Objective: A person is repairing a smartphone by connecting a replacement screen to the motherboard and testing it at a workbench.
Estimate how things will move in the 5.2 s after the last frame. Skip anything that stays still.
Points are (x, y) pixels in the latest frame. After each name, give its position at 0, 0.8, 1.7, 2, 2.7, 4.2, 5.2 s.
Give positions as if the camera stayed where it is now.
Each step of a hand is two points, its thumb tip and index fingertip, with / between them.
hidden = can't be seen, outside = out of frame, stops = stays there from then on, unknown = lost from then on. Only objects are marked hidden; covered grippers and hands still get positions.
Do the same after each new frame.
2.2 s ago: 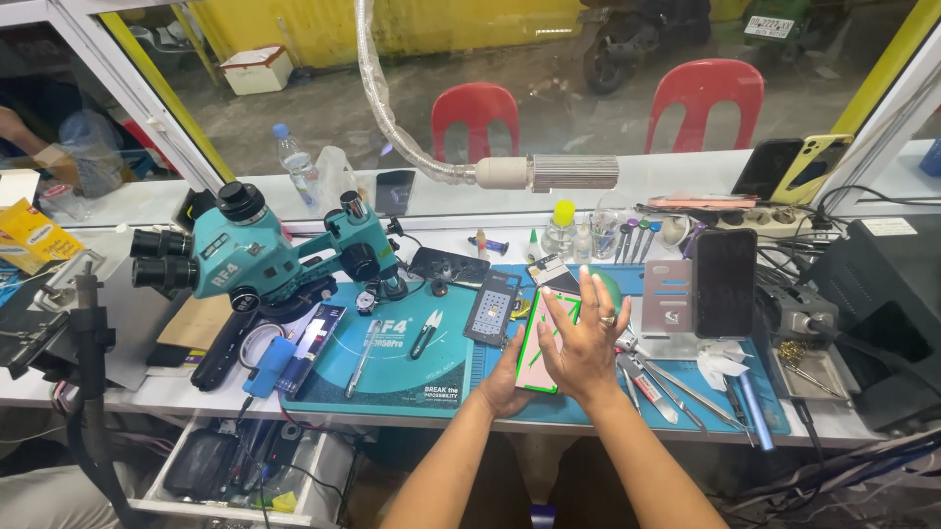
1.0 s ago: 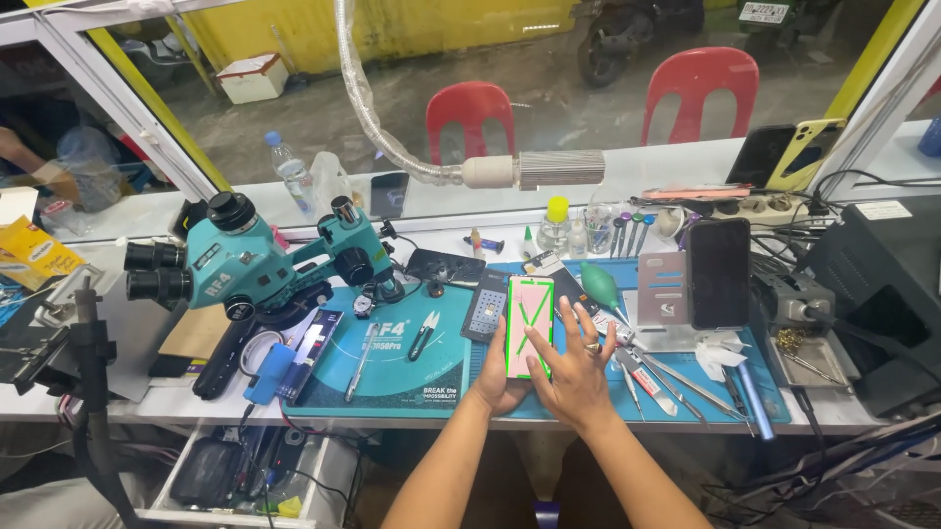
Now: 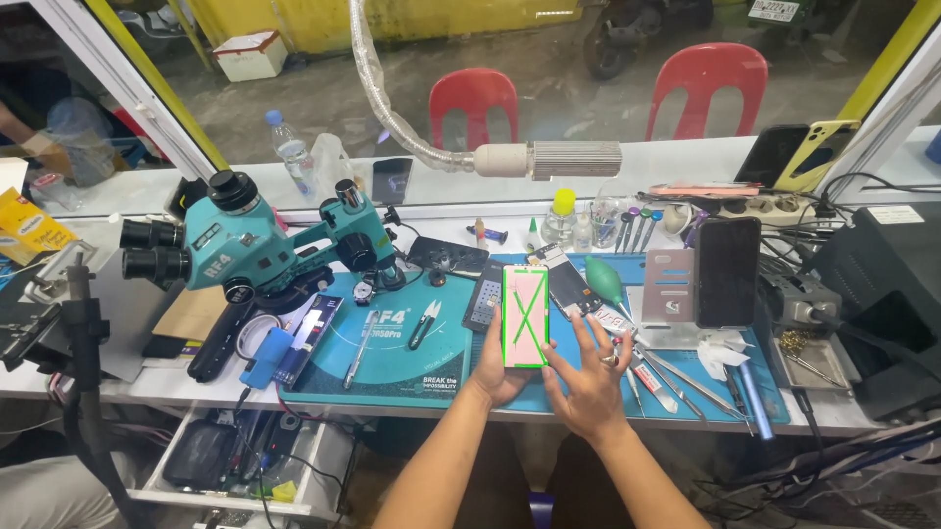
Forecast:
smartphone with pink and green test screen and open back: (525, 317) (532, 323) (522, 317) (533, 322) (525, 317) (532, 323) (542, 331)
left hand: (497, 306)/(545, 313) (505, 309)/(547, 314) (493, 306)/(543, 316) (506, 313)/(550, 309) (491, 308)/(547, 311) (494, 310)/(555, 318) (519, 314)/(561, 317)
right hand: (544, 365)/(541, 351) (553, 341)/(554, 318) (543, 384)/(542, 358) (536, 360)/(535, 332) (512, 389)/(506, 367) (523, 379)/(522, 345) (535, 316)/(540, 285)

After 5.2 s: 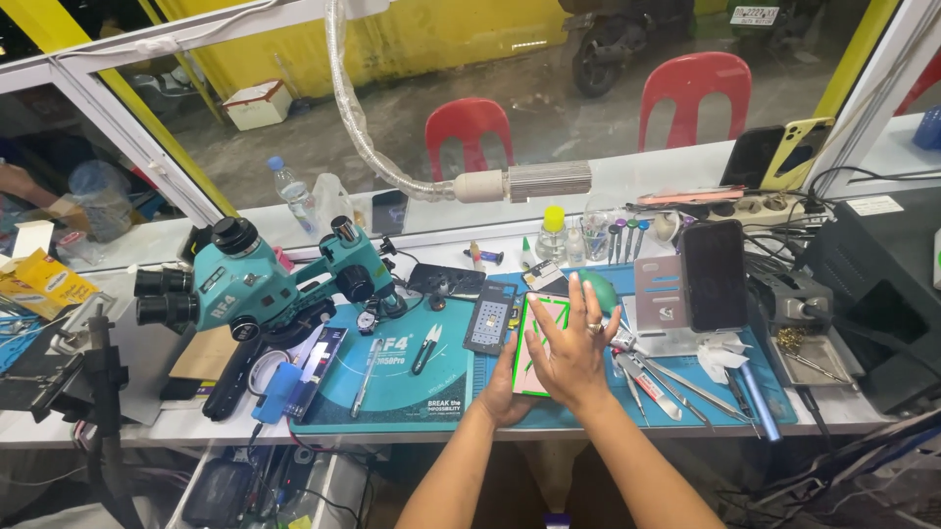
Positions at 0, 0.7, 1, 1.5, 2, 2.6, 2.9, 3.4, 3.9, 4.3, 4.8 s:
smartphone with pink and green test screen and open back: (540, 345) (539, 342) (542, 345) (521, 331) (517, 330) (516, 331) (521, 330) (531, 334) (503, 332) (507, 340) (548, 331)
left hand: (515, 331)/(557, 331) (517, 330)/(554, 327) (521, 335)/(559, 333) (492, 325)/(543, 329) (487, 325)/(539, 329) (486, 324)/(538, 326) (490, 327)/(541, 326) (501, 331)/(546, 323) (510, 334)/(530, 316) (505, 333)/(533, 316) (528, 341)/(533, 321)
right hand: (528, 331)/(531, 300) (530, 345)/(529, 327) (530, 332)/(529, 304) (555, 386)/(556, 359) (534, 411)/(528, 374) (541, 398)/(543, 351) (547, 389)/(557, 343) (552, 373)/(559, 380) (507, 395)/(504, 372) (518, 396)/(515, 361) (541, 356)/(554, 340)

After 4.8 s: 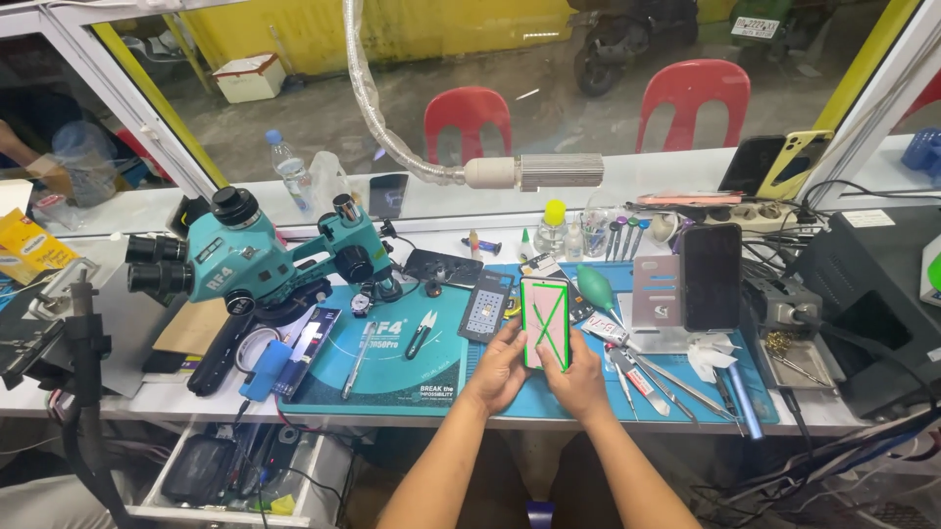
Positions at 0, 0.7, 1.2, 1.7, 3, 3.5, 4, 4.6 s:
left hand: (526, 332)/(531, 312) (523, 331)/(527, 320) (522, 331)/(525, 321) (523, 332)/(525, 323) (499, 316)/(518, 322) (501, 315)/(516, 323) (500, 315)/(516, 322) (516, 321)/(534, 314)
right hand: (538, 348)/(551, 333) (549, 342)/(566, 309) (542, 347)/(567, 309) (554, 348)/(564, 309) (532, 360)/(563, 309) (542, 347)/(564, 310) (532, 359)/(561, 309) (529, 364)/(544, 320)

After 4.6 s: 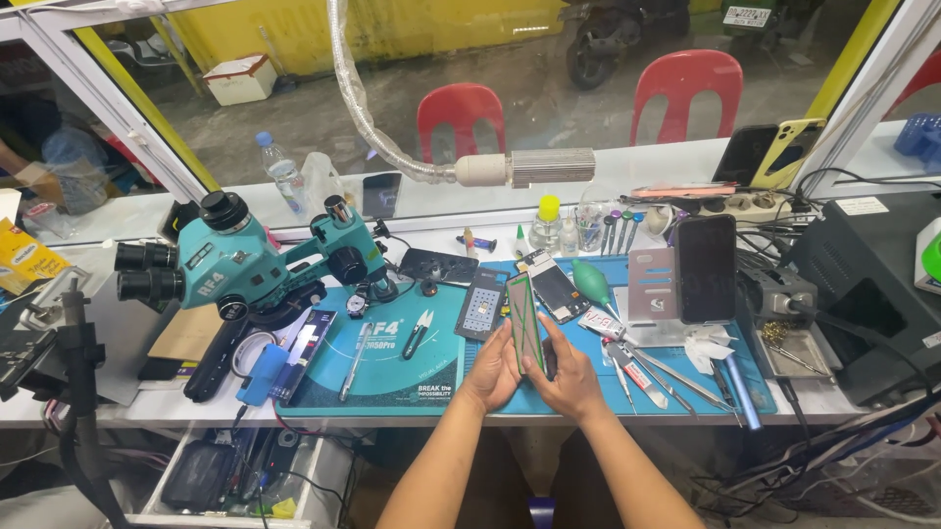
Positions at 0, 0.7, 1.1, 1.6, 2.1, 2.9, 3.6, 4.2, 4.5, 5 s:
smartphone with pink and green test screen and open back: (526, 326) (507, 334) (508, 334) (509, 334) (508, 336) (502, 328) (493, 324) (512, 323) stops
silver precision screwdriver with pink cap: (622, 378) (622, 378) (622, 378) (622, 378) (622, 378) (622, 378) (622, 378) (622, 378) (622, 378) (583, 388)
left hand: (512, 318)/(529, 311) (470, 313)/(537, 313) (466, 313)/(536, 312) (466, 313)/(539, 313) (470, 312)/(540, 315) (465, 311)/(524, 318) (472, 313)/(513, 311) (529, 338)/(512, 303) (530, 338)/(510, 306) (533, 339)/(510, 312)
right hand: (526, 361)/(540, 317) (571, 344)/(561, 313) (569, 342)/(557, 312) (562, 342)/(550, 313) (563, 343)/(552, 316) (555, 344)/(542, 322) (646, 407)/(648, 393) (648, 400)/(651, 389) (668, 395)/(663, 379) (605, 383)/(603, 379)

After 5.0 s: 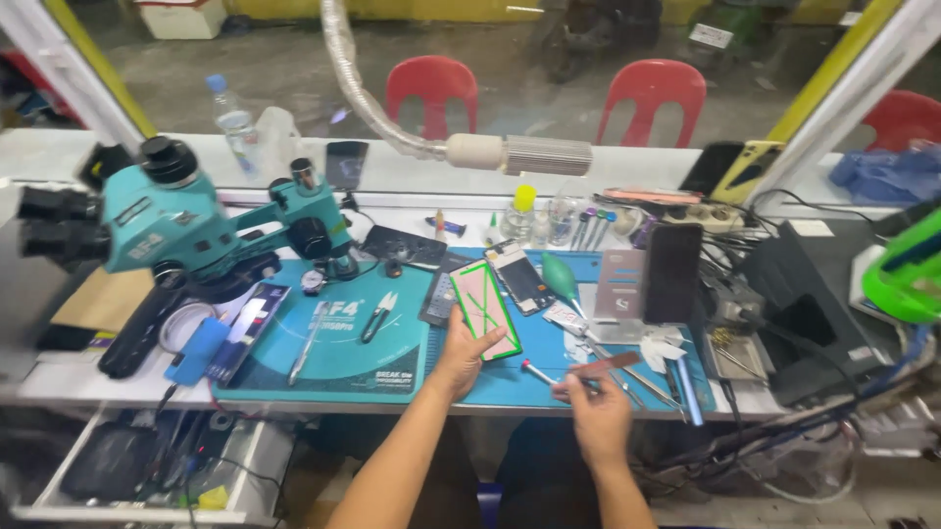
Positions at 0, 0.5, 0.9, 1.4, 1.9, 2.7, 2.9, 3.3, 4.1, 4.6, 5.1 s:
smartphone with pink and green test screen and open back: (485, 310) (488, 308) (486, 311) (487, 310) (487, 313) (472, 311) (472, 311) (474, 311) (472, 320) stops
flattened red and white glue tube: (606, 364) (558, 412) (566, 418) (630, 398) (626, 392) (556, 376) (553, 376) (559, 373) (569, 366) (569, 369) (559, 373)
silver precision screwdriver with pink cap: (548, 381) (547, 380) (563, 370) (621, 363) (603, 354) (611, 354) stops
left hand: (505, 329)/(481, 300) (506, 328)/(484, 288) (503, 327)/(480, 291) (502, 327)/(482, 300) (504, 329)/(484, 295) (504, 328)/(472, 301) (504, 326)/(472, 301) (505, 327)/(473, 301) (453, 310)/(504, 305) (489, 322)/(478, 310) (506, 326)/(464, 306)
right hand: (570, 376)/(568, 372) (568, 403)/(569, 404) (585, 393)/(579, 398) (634, 395)/(637, 391) (607, 378)/(610, 375) (517, 356)/(530, 363) (516, 358)/(528, 366) (517, 359)/(528, 363) (530, 364)/(538, 368) (527, 357)/(536, 362) (520, 356)/(532, 363)

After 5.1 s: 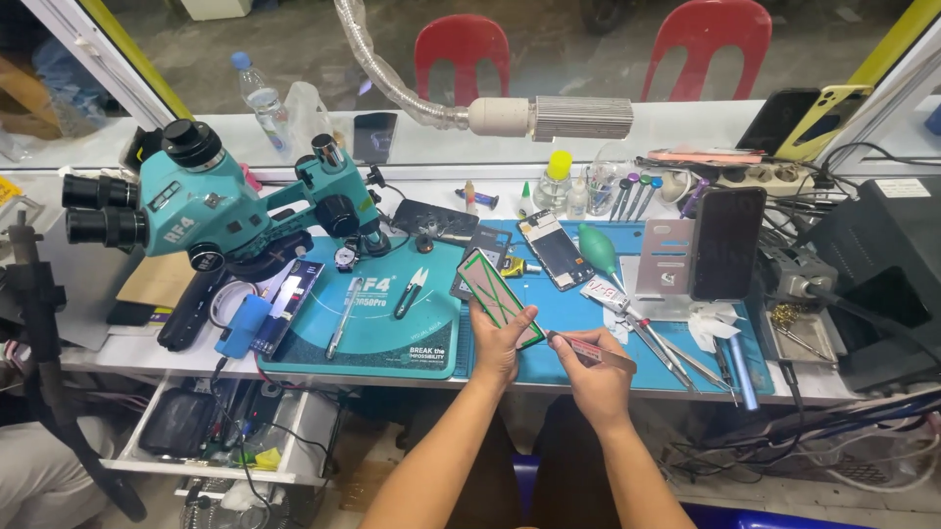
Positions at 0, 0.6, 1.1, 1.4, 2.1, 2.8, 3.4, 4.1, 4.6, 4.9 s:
flattened red and white glue tube: (594, 353) (581, 364) (531, 408) (518, 403) (595, 358) (592, 359) (592, 357) (542, 355) stops
left hand: (538, 305)/(494, 284) (480, 297)/(516, 287) (477, 300)/(518, 290) (485, 301)/(509, 290) (530, 306)/(495, 282) (531, 305)/(493, 281) (531, 303)/(494, 285) (539, 306)/(493, 285) (539, 306)/(491, 286) (531, 303)/(494, 287)
right hand: (553, 335)/(565, 342) (542, 351)/(552, 347) (508, 388)/(496, 361) (513, 390)/(505, 355) (560, 344)/(566, 344) (556, 343)/(559, 344) (553, 340)/(563, 344) (538, 333)/(538, 343) (536, 327)/(539, 338) (539, 335)/(541, 341)

